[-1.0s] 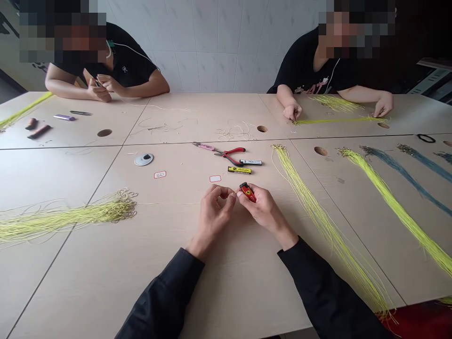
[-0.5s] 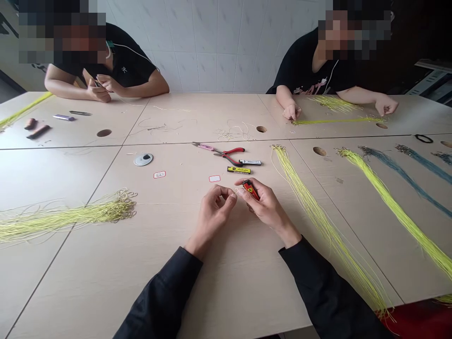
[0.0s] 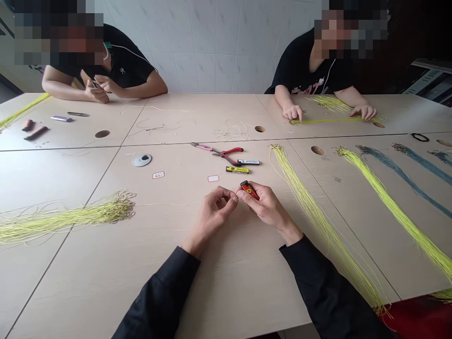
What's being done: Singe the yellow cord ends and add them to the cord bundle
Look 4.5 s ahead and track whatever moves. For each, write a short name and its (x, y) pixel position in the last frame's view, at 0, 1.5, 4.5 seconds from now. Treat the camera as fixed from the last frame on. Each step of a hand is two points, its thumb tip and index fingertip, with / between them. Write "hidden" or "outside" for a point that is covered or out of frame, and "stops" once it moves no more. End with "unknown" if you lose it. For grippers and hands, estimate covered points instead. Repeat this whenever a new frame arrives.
red lighter: (250, 190) (242, 191) (282, 227)
left hand: (237, 196)/(235, 201) (231, 196)/(230, 200) (155, 176)/(159, 172)
right hand: (238, 191)/(240, 198) (235, 192)/(229, 196) (271, 225)/(267, 221)

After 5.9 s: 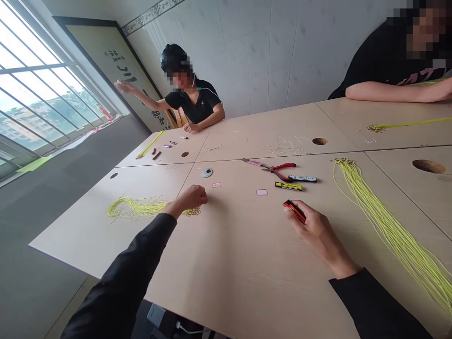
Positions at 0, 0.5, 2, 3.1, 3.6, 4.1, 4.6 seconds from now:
red lighter: (295, 211) (305, 204) (304, 204) (302, 206) (298, 198) (295, 211) (299, 211)
thin yellow cord: (159, 202) (207, 204) (216, 203) stops
left hand: (204, 200)/(203, 202) (269, 193)/(266, 202) (290, 207)/(286, 212) (288, 209)/(285, 214) stops
right hand: (284, 208)/(285, 211) (291, 202)/(287, 198) (290, 201)/(299, 213) (288, 202)/(298, 214) (298, 195)/(290, 205) (293, 201)/(307, 224) (299, 197)/(305, 222)

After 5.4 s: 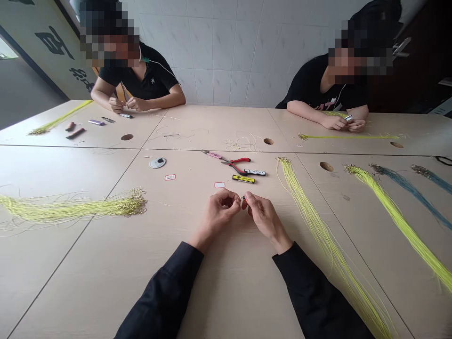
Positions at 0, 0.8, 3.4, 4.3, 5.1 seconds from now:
red lighter: (244, 202) (251, 200) (391, 299) (239, 205) (239, 203)
left hand: (241, 200)/(239, 204) (241, 196)/(238, 200) (259, 187)/(257, 180) (135, 189)/(141, 189) (123, 192)/(129, 187)
right hand: (246, 192)/(246, 211) (238, 201)/(246, 212) (343, 273)/(340, 259) (231, 203)/(232, 206) (232, 203)/(231, 205)

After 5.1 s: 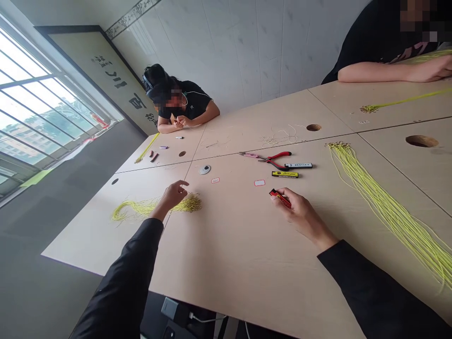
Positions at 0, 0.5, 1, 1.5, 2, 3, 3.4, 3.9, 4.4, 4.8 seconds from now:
red lighter: (280, 198) (281, 197) (281, 198) (281, 197) (281, 198) (294, 192) (307, 186) (301, 188) stops
thin yellow cord: hidden hidden hidden hidden hidden (183, 194) (214, 196) stops
left hand: (186, 193)/(189, 189) (188, 194)/(188, 196) (188, 195)/(188, 197) (188, 194)/(190, 195) (189, 192)/(190, 194) (223, 174)/(226, 175) (280, 188)/(282, 191) (279, 193)/(280, 196) (278, 194)/(279, 196) (280, 190)/(280, 195)
right hand: (272, 197)/(272, 200) (272, 197)/(272, 200) (271, 197)/(272, 200) (271, 197)/(272, 200) (271, 197)/(273, 201) (279, 191)/(284, 195) (289, 184)/(292, 193) (285, 187)/(288, 193) (285, 187)/(283, 190) (282, 189)/(284, 193)

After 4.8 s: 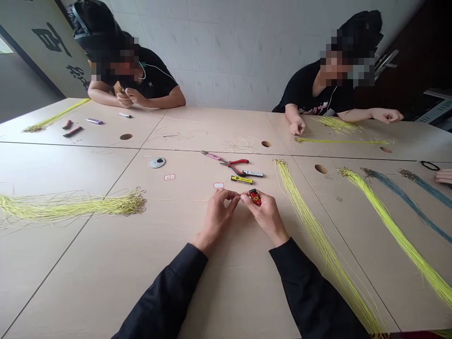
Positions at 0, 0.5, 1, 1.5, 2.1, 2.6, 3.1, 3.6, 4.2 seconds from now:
red lighter: (255, 198) (253, 198) (255, 197) (256, 198) (254, 198) (257, 195) (247, 204) (246, 204) (246, 195)
right hand: (241, 195)/(241, 199) (242, 198)/(244, 202) (244, 195)/(244, 200) (244, 195)/(247, 203) (242, 196)/(243, 203) (248, 190)/(246, 199) (247, 193)/(253, 212) (247, 195)/(253, 211) (242, 192)/(241, 204)

